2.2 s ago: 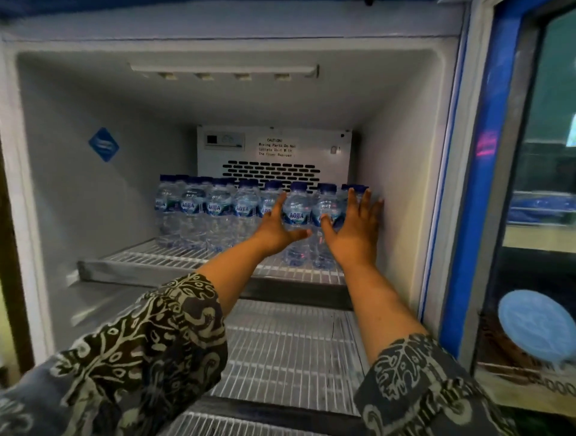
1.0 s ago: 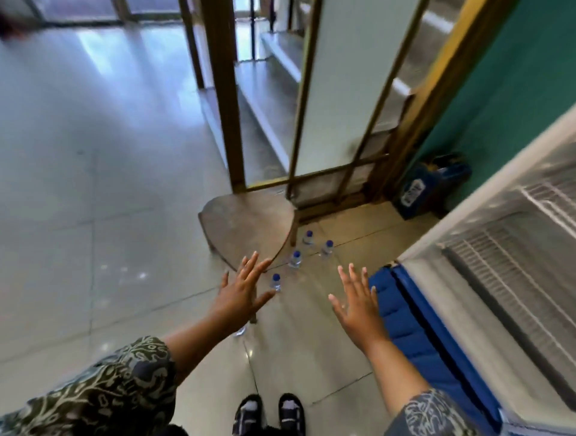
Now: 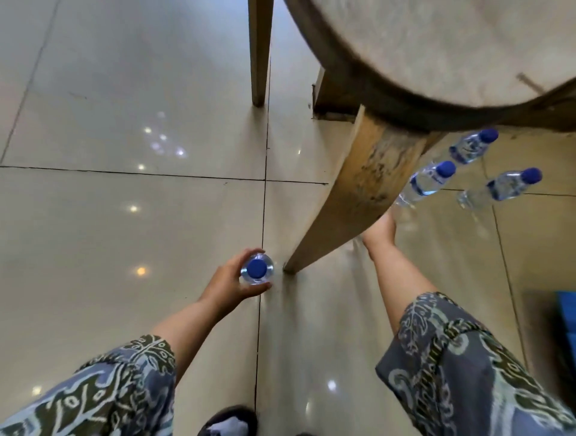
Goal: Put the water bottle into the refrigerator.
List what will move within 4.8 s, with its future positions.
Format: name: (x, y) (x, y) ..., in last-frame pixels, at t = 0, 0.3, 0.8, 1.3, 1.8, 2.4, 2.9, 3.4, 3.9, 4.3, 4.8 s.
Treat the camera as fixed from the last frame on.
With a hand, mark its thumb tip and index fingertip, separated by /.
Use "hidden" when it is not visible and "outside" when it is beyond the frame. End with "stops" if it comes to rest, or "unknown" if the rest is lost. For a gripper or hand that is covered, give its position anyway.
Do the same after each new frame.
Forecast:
small blue-capped water bottle: (256, 269) (249, 300) hidden hidden hidden hidden hidden hidden hidden hidden hidden
left hand: (272, 287)/(266, 254) (274, 321)/(262, 277) unknown
right hand: (358, 209)/(371, 200) (388, 236)/(419, 221) unknown

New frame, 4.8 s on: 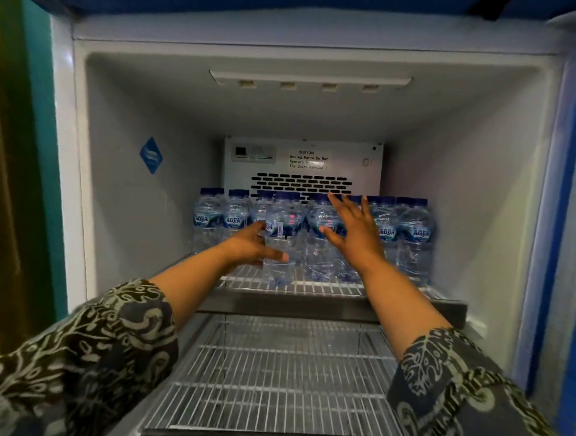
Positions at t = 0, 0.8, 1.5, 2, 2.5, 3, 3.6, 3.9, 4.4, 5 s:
small blue-capped water bottle: (284, 239) (292, 235) (291, 235) (292, 235) (292, 230) stops
left hand: (286, 257)/(265, 224) (295, 264)/(275, 231) (299, 263)/(275, 226) (299, 264)/(277, 229) (304, 256)/(271, 226) outside/(196, 379) unknown
right hand: (322, 225)/(333, 191) (323, 227)/(333, 190) (320, 197)/(318, 189) (318, 199)/(325, 189) (328, 236)/(342, 202) (252, 428)/(260, 362) outside outside outside outside

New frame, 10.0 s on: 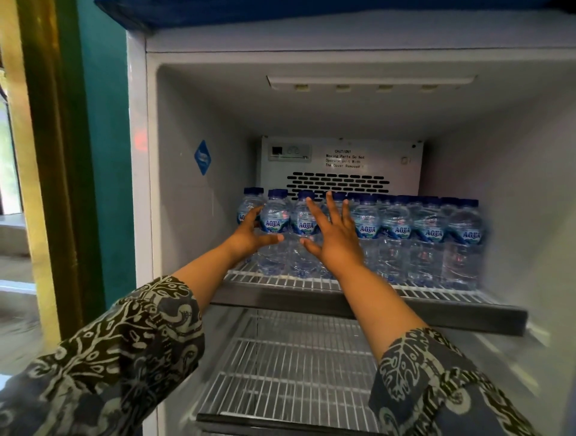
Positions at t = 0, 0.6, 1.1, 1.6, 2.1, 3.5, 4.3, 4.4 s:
small blue-capped water bottle: hidden hidden hidden hidden outside outside (268, 246) (272, 228)
left hand: (283, 237)/(265, 208) (283, 242)/(257, 210) (191, 360)/(186, 307) outside outside outside (230, 286)/(223, 238) (238, 273)/(231, 236)
right hand: (304, 237)/(310, 196) (302, 222)/(314, 191) (207, 328)/(216, 279) outside outside outside (270, 217)/(281, 201) (265, 201)/(279, 187)

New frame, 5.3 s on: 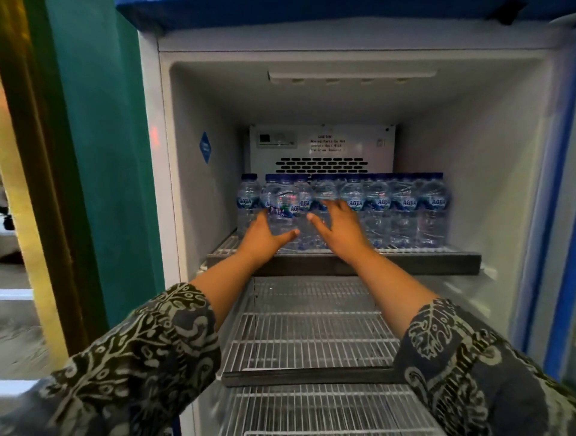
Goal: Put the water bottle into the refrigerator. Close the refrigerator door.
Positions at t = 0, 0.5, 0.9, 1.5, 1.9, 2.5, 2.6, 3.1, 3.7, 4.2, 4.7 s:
small blue-capped water bottle: (285, 216) (269, 210) (248, 213) (244, 214) (246, 213) stops
blue-framed glass refrigerator door: (560, 288) (560, 288) (560, 288) (560, 288) (560, 288) (560, 288) (560, 288) (560, 288) (560, 288) (560, 288) outside
left hand: (299, 231)/(267, 206) (284, 223)/(255, 207) (263, 227)/(242, 210) (255, 220)/(230, 208) (258, 221)/(236, 210) (263, 225)/(231, 206) (266, 238)/(243, 215) (300, 386)/(283, 322) unknown
right hand: (309, 213)/(321, 197) (311, 223)/(325, 198) (310, 225)/(323, 197) (301, 224)/(310, 196) (301, 224)/(313, 193) (308, 218)/(319, 192) (310, 226)/(320, 199) (357, 368)/(370, 311) unknown

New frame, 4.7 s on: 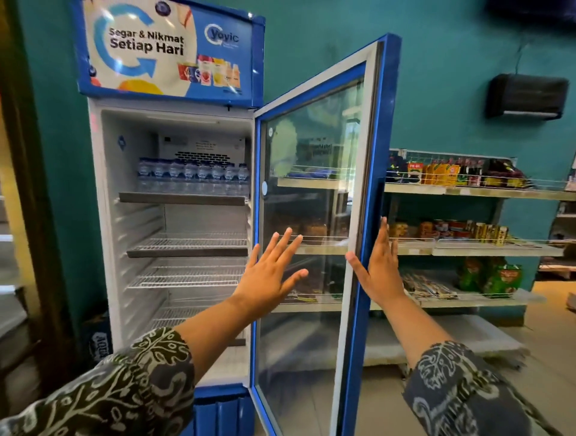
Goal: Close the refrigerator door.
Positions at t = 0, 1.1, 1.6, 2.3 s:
blue-framed glass refrigerator door: (315, 252) (214, 239) (198, 239) (216, 222)
left hand: (305, 271)/(300, 233) (144, 258)/(121, 210) (70, 239)/(42, 197) (76, 196)/(66, 188)
right hand: (348, 253)/(382, 219) (137, 255)/(151, 214) (86, 232)/(101, 206) (113, 202)/(123, 182)

